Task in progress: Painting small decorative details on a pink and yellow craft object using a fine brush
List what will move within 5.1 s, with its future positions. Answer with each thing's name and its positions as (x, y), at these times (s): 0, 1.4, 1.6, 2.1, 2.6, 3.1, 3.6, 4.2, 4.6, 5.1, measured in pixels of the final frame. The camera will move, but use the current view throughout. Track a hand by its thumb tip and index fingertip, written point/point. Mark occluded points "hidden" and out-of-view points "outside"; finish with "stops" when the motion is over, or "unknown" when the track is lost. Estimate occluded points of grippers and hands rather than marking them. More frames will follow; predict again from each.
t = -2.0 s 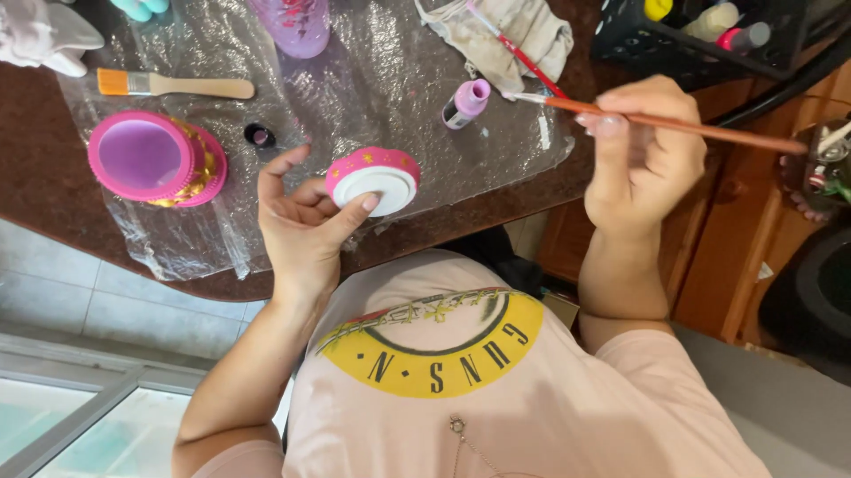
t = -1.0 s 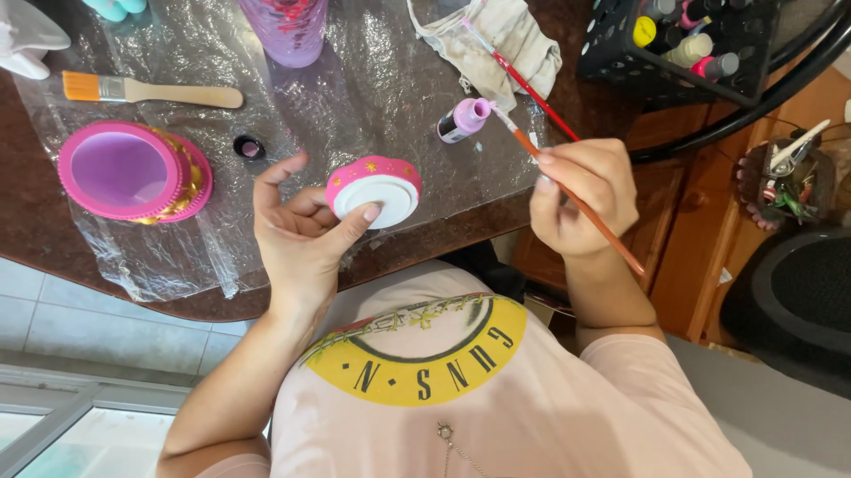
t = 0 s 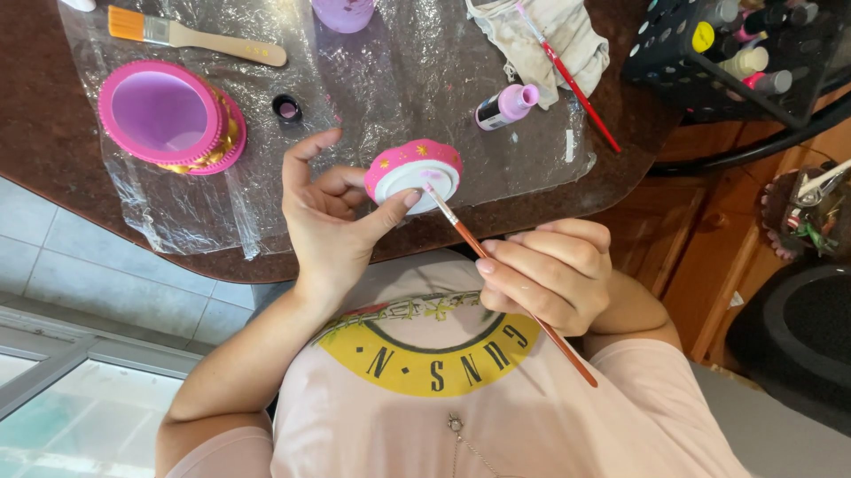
pink lid with gold trim and stars: (414, 175) (410, 173) (411, 172) (411, 172) (411, 172) (416, 182) (431, 208) (409, 177) stops
fine paintbrush with orange-brown handle: (511, 281) (539, 277) (543, 267) (546, 270) (566, 288) (600, 305) (648, 304) (531, 276) (513, 263) (524, 269)
left hand: (410, 196)/(340, 140) (405, 192)/(335, 142) (406, 194)/(336, 141) (405, 194)/(335, 141) (405, 192)/(335, 139) (419, 207)/(324, 156) (411, 244)/(352, 226) (405, 198)/(333, 142) stops
right hand: (495, 276)/(485, 266) (511, 259)/(517, 247) (510, 248)/(515, 235) (514, 252)/(522, 240) (535, 272)/(539, 263) (584, 299)/(590, 288) (643, 303)/(648, 296) (514, 266)/(499, 258) (499, 248)/(479, 245) (509, 252)/(493, 247)

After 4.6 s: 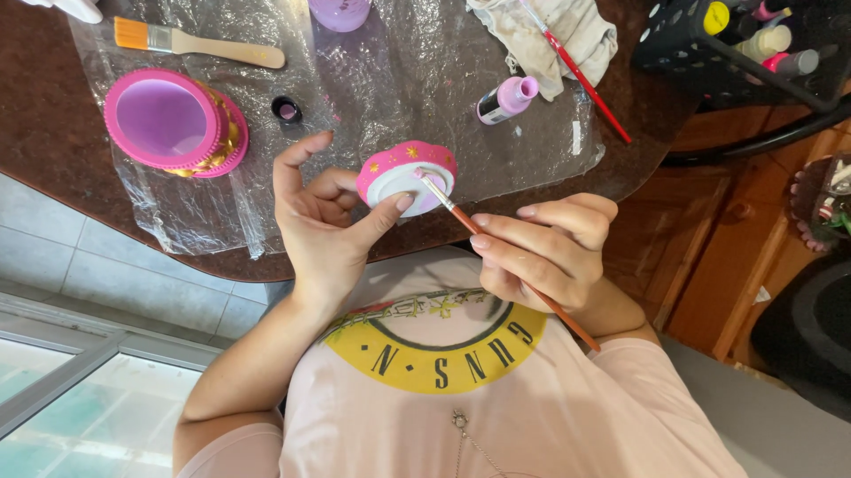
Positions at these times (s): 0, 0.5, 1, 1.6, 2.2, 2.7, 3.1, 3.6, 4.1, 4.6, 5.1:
fine paintbrush with orange-brown handle: (509, 260) (521, 266) (511, 271) (539, 287) (620, 173) (616, 165) (624, 268) (526, 280) (521, 275) (522, 271) (516, 280)
left hand: (402, 199)/(330, 145) (401, 197)/(327, 143) (399, 195)/(326, 143) (401, 192)/(329, 142) (399, 198)/(329, 147) (402, 200)/(334, 149) (411, 203)/(335, 150) (417, 210)/(335, 155) (414, 213)/(332, 158) stops
right hand: (494, 245)/(475, 242) (506, 249)/(490, 244) (495, 257)/(482, 247) (511, 272)/(502, 262) (582, 147)/(580, 132) (581, 141)/(576, 129) (592, 258)/(589, 242) (506, 260)/(499, 257) (497, 251)/(492, 252) (499, 253)/(493, 245) (493, 266)/(488, 256)

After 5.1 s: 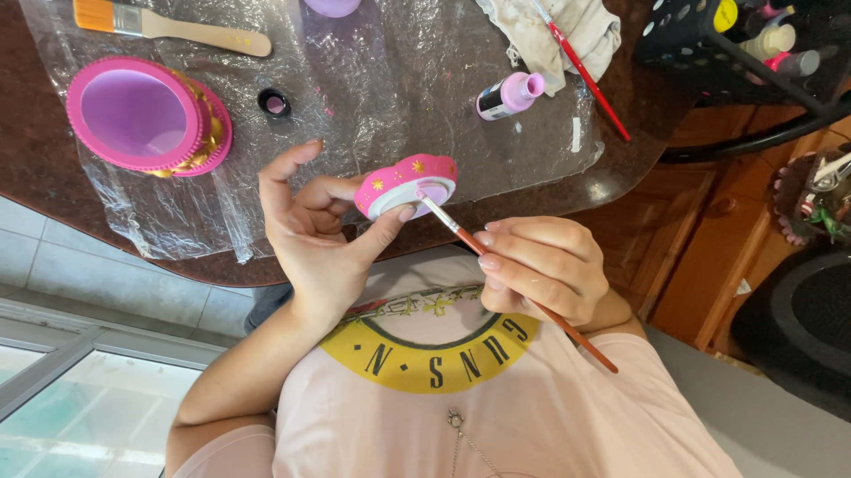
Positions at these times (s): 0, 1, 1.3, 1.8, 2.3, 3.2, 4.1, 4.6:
pink lid with gold trim and stars: (406, 187) (421, 118) (429, 124) (430, 124) (433, 127) (433, 130) (428, 128) (443, 141)
fine paintbrush with orange-brown handle: (517, 281) (506, 251) (504, 246) (501, 246) (500, 249) (490, 251) (528, 257) (539, 268)
left hand: (406, 210)/(321, 152) (418, 153)/(332, 92) (427, 159)/(338, 92) (428, 160)/(338, 91) (432, 164)/(337, 91) (431, 167)/(337, 94) (429, 162)/(334, 92) (449, 175)/(370, 95)
right hand: (493, 267)/(488, 256) (485, 245)/(485, 236) (489, 244)/(489, 239) (484, 245)/(485, 237) (484, 244)/(487, 241) (472, 248)/(474, 245) (510, 254)/(518, 248) (511, 259)/(538, 257)

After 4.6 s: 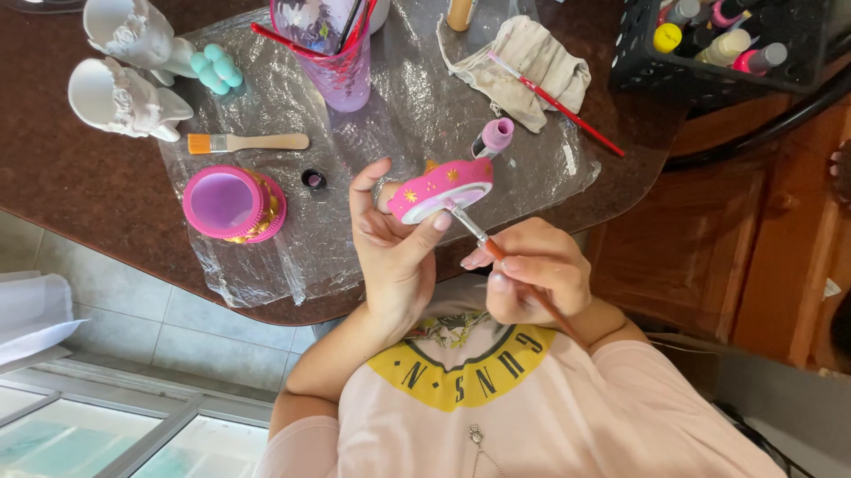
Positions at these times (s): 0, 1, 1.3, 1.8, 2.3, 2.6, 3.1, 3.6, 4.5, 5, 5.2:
pink lid with gold trim and stars: (440, 190) (436, 198) (393, 189) (423, 209) (424, 208) (424, 208) (420, 203) (407, 187) (440, 297) stops
fine paintbrush with orange-brown handle: (517, 276) (490, 288) (665, 221) (595, 214) (542, 80) (521, 74) (665, 88) (554, 224) (539, 264) (514, 269) (513, 268)
left hand: (446, 215)/(382, 167) (451, 222)/(370, 173) (402, 210)/(334, 180) (427, 228)/(371, 199) (427, 228)/(372, 195) (426, 230)/(374, 196) (422, 223)/(368, 194) (410, 206)/(364, 182) (387, 351)/(402, 328) (379, 351)/(400, 321) (379, 349)/(403, 319)
right hand: (497, 273)/(511, 265) (476, 286)/(477, 282) (612, 192)/(619, 191) (558, 185)/(557, 178) (526, 118)/(528, 119) (510, 113)/(519, 121) (587, 104)/(584, 96) (535, 217)/(536, 191) (472, 338)/(522, 286) (471, 331)/(503, 279) (478, 326)/(503, 282)

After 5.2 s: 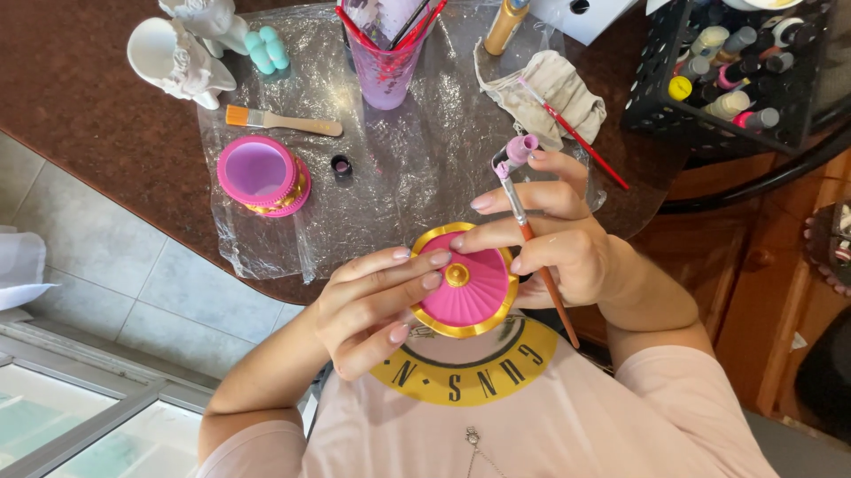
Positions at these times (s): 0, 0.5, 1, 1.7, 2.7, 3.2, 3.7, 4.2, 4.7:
pink lid with gold trim and stars: (461, 279) (457, 274) (447, 258) (448, 258) (430, 201) (430, 212) (433, 222) stops
fine paintbrush with orange-brown handle: (539, 256) (533, 259) (516, 272) (524, 286) (561, 290) (506, 311) (515, 306) stops
left hand: (396, 327)/(422, 301) (385, 311)/(407, 293) (397, 327)/(396, 330) (421, 320)/(421, 341) (438, 216)/(344, 175) (441, 228)/(346, 188) (445, 237)/(354, 187) stops
right hand: (499, 309)/(528, 268) (479, 299)/(517, 267) (487, 296)/(499, 273) (484, 301)/(512, 289) (514, 265)/(530, 259) (472, 295)/(483, 284) (482, 289)/(494, 284) stops

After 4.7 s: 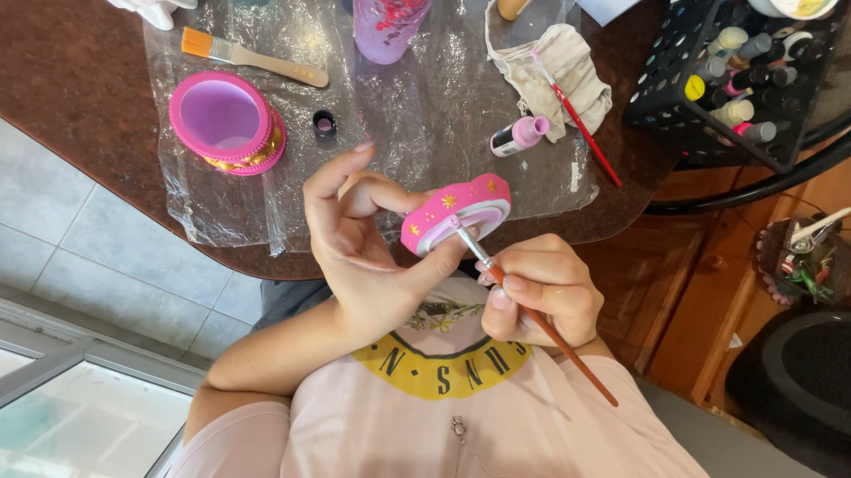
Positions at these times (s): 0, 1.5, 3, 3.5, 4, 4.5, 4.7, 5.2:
pink lid with gold trim and stars: (456, 214) (458, 218) (458, 219) (448, 219) (494, 227) (501, 239) stops
fine paintbrush with orange-brown handle: (535, 312) (538, 317) (545, 321) (580, 311) (587, 342) (585, 353) (591, 351) (588, 358)
left hand: (462, 230)/(369, 157) (461, 236)/(372, 166) (462, 237)/(370, 166) (451, 238)/(346, 179) (483, 246)/(383, 213) (489, 265)/(393, 226) stops
right hand: (498, 288)/(516, 285) (500, 296)/(520, 288) (511, 300)/(531, 292) (554, 301)/(554, 295) (551, 321)/(557, 313) (551, 334)/(554, 324) (557, 331)/(568, 320) (554, 335)/(562, 331)

